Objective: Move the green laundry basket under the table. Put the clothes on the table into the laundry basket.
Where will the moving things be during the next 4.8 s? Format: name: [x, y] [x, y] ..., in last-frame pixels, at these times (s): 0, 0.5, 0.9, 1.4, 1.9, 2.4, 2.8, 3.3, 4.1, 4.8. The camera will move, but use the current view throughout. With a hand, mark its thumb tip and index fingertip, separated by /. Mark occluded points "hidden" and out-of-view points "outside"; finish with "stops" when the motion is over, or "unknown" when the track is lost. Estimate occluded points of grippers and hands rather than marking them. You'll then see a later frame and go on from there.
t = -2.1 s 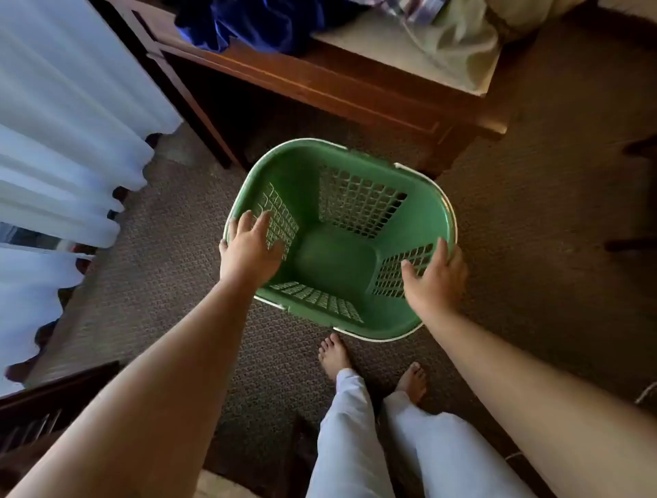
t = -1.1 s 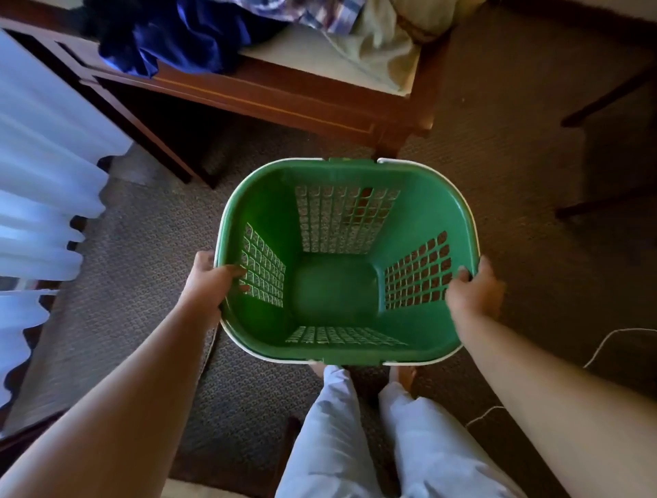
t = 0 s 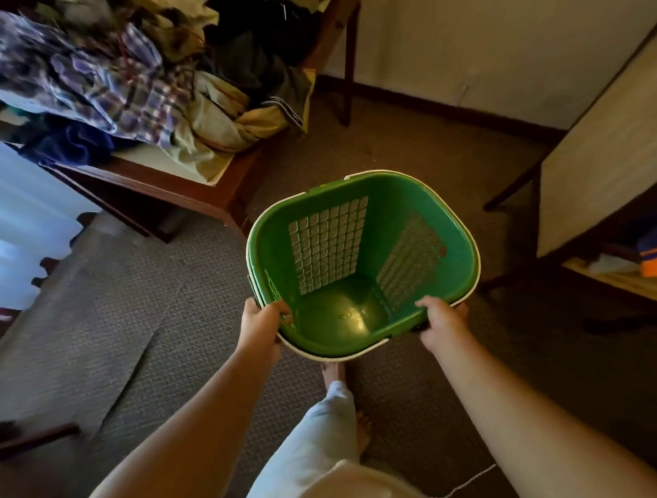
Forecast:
green laundry basket: [359, 265] [368, 218] [355, 199] [326, 216] [315, 214] [315, 211] [315, 211] [318, 214] [328, 228] [328, 228]
left hand: [285, 315]/[274, 302] [316, 250]/[297, 249] [367, 211]/[324, 210] [352, 251]/[321, 247] [342, 249]/[315, 244] [369, 222]/[343, 223] [374, 237]/[364, 242] [375, 235]/[362, 240] [345, 104]/[317, 96] [272, 44]/[241, 39]
right hand: [414, 305]/[441, 293] [428, 212]/[448, 201] [418, 171]/[429, 165] [380, 191]/[384, 184] [371, 199]/[372, 190] [374, 199]/[367, 176] [382, 221]/[367, 221] [384, 222]/[363, 212] [370, 99]/[349, 77] [282, 28]/[253, 10]

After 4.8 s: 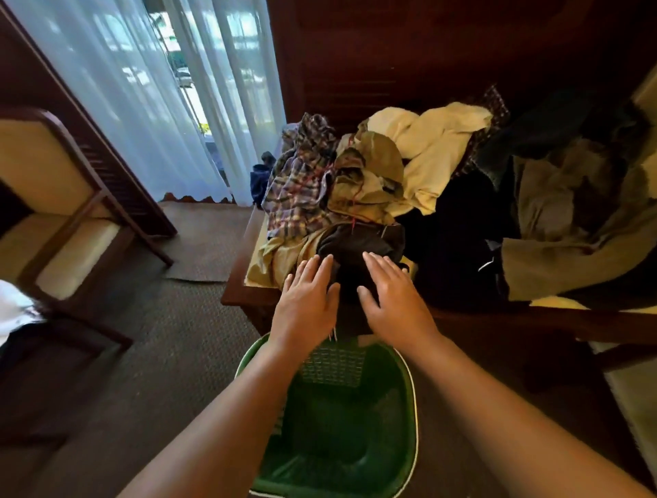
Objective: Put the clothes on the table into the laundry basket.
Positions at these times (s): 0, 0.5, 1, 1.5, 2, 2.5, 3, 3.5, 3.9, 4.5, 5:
purple plaid shirt: [301, 180] [301, 180] [301, 180] [306, 154] [355, 144] [347, 164] [347, 174] [361, 150] [355, 193] [252, 385] [297, 436]
cream garment: [429, 144] [429, 144] [429, 144] [429, 144] [447, 151] [451, 151] [443, 173] [427, 160] [398, 186] [340, 301] [329, 395]
left hand: [336, 283]/[327, 253] [323, 209]/[308, 185] [330, 134]/[317, 110] [330, 143]/[326, 135] [382, 126]/[380, 106] [389, 141]/[380, 127] [389, 172]/[396, 135] [387, 153]/[380, 121] [393, 202]/[372, 161] [301, 394]/[257, 372] [315, 448]/[281, 430]
right hand: [360, 284]/[367, 249] [344, 206]/[343, 178] [352, 133]/[344, 118] [376, 138]/[363, 125] [404, 136]/[400, 135] [423, 148]/[427, 121] [435, 178]/[450, 130] [454, 162]/[441, 136] [442, 203]/[413, 174] [357, 382]/[315, 349] [375, 411]/[340, 396]

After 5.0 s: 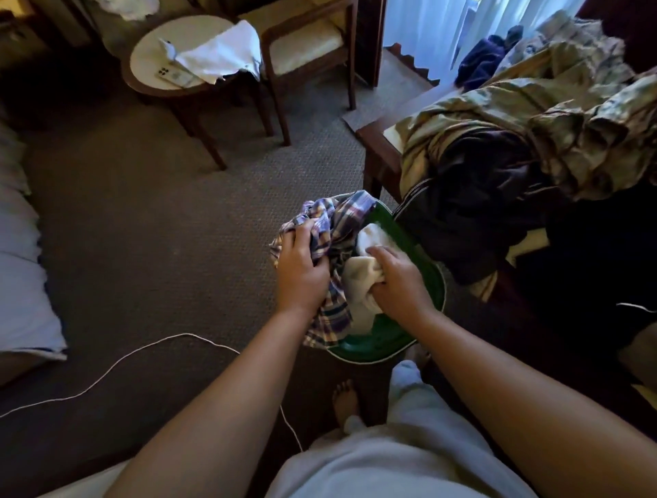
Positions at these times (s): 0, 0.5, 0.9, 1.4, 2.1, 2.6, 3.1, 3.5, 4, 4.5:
purple plaid shirt: [323, 257] [334, 271] [352, 275] [362, 314] stops
cream garment: [368, 275] [370, 299] [378, 304] [387, 310] stops
left hand: [325, 255]/[316, 223] [345, 271]/[334, 237] [362, 259]/[340, 221] [372, 263]/[374, 231] [557, 175]/[572, 134] outside outside outside outside outside
right hand: [382, 287]/[370, 253] [378, 292]/[380, 257] [390, 287]/[385, 255] [399, 282]/[398, 248] [572, 195]/[598, 158] outside outside outside outside outside

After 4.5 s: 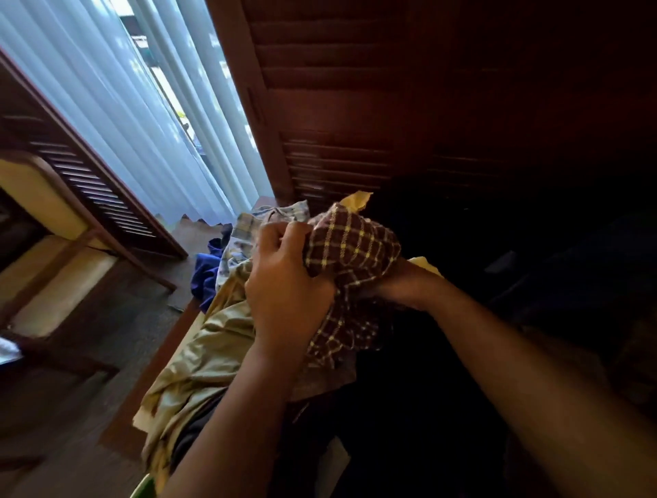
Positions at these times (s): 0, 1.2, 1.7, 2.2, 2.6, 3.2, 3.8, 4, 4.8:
brown checked shirt: [344, 272] [335, 303] [308, 309] [232, 414] [264, 382] [249, 435] outside outside outside
yellow garment: [395, 246] [353, 233] [368, 248] [342, 335] [370, 312] [352, 340] [304, 436] [308, 440] [316, 448]
left hand: [326, 260]/[311, 233] [335, 280]/[329, 263] [269, 295]/[262, 277] [160, 487]/[144, 469] [266, 488]/[237, 415] outside outside outside outside
right hand: [356, 295]/[357, 268] [351, 251]/[350, 246] [342, 269]/[350, 242] [266, 422]/[287, 392] [318, 391]/[316, 336] outside/[265, 487] outside outside outside

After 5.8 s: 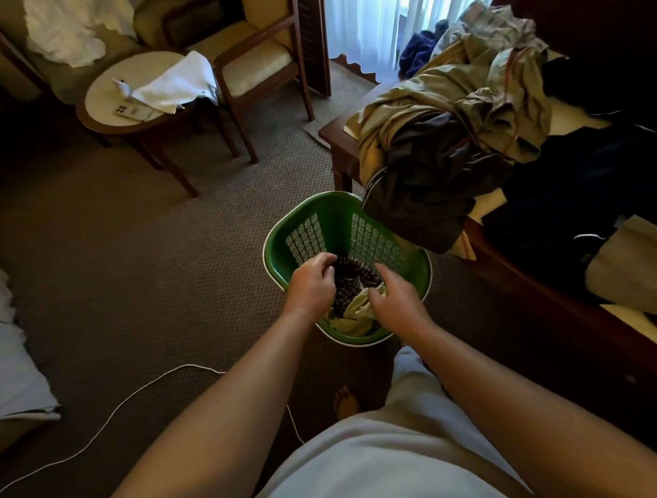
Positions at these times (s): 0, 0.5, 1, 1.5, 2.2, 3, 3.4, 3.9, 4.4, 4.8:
khaki garment with red trim: [462, 103] [462, 103] [462, 103] [467, 88] [472, 90] [542, 43] [563, 62] [540, 57] [541, 49] [559, 72]
left hand: [332, 266]/[337, 257] [390, 221]/[391, 205] [456, 124]/[457, 106] [449, 100]/[424, 72] [464, 87]/[478, 78] [524, 7]/outside [574, 52]/outside [532, 46]/[526, 42] [543, 14]/[564, 37] [519, 2]/[516, 22]
right hand: [374, 287]/[375, 262] [403, 238]/[413, 204] [477, 141]/[488, 112] [487, 103]/[498, 39] [479, 105]/[464, 92] [552, 74]/[569, 27] [580, 85]/[585, 66] [569, 59]/[583, 20] [545, 30]/[553, 18] [568, 72]/[576, 35]

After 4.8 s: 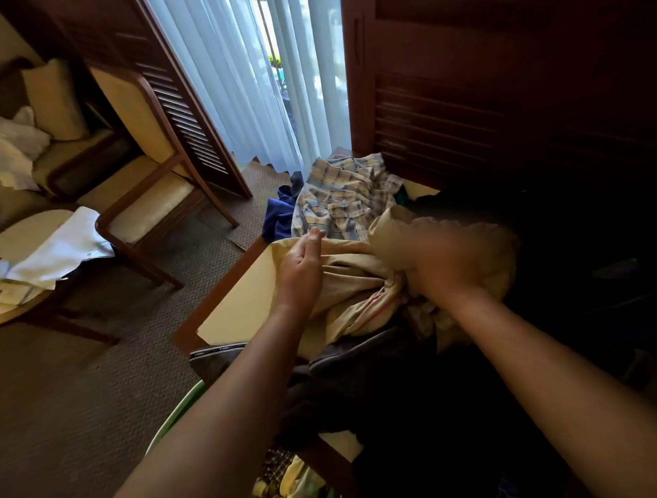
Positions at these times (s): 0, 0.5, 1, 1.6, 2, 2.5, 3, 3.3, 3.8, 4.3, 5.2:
khaki garment with red trim: [390, 277] [386, 285] [386, 278] [389, 291] [378, 299] [158, 383] outside outside outside outside hidden
light blue and beige plaid shirt: [344, 195] [344, 195] [350, 197] [361, 196] [335, 192] [12, 262] outside outside outside outside outside
left hand: [314, 229]/[328, 231] [379, 230]/[358, 202] [377, 239]/[357, 205] [360, 233]/[362, 219] [318, 221]/[316, 193] outside outside outside outside outside outside
right hand: [403, 269]/[400, 228] [369, 290]/[379, 249] [363, 286]/[407, 228] [372, 283]/[381, 256] [349, 278]/[359, 236] [129, 346]/[101, 272] outside outside outside outside outside

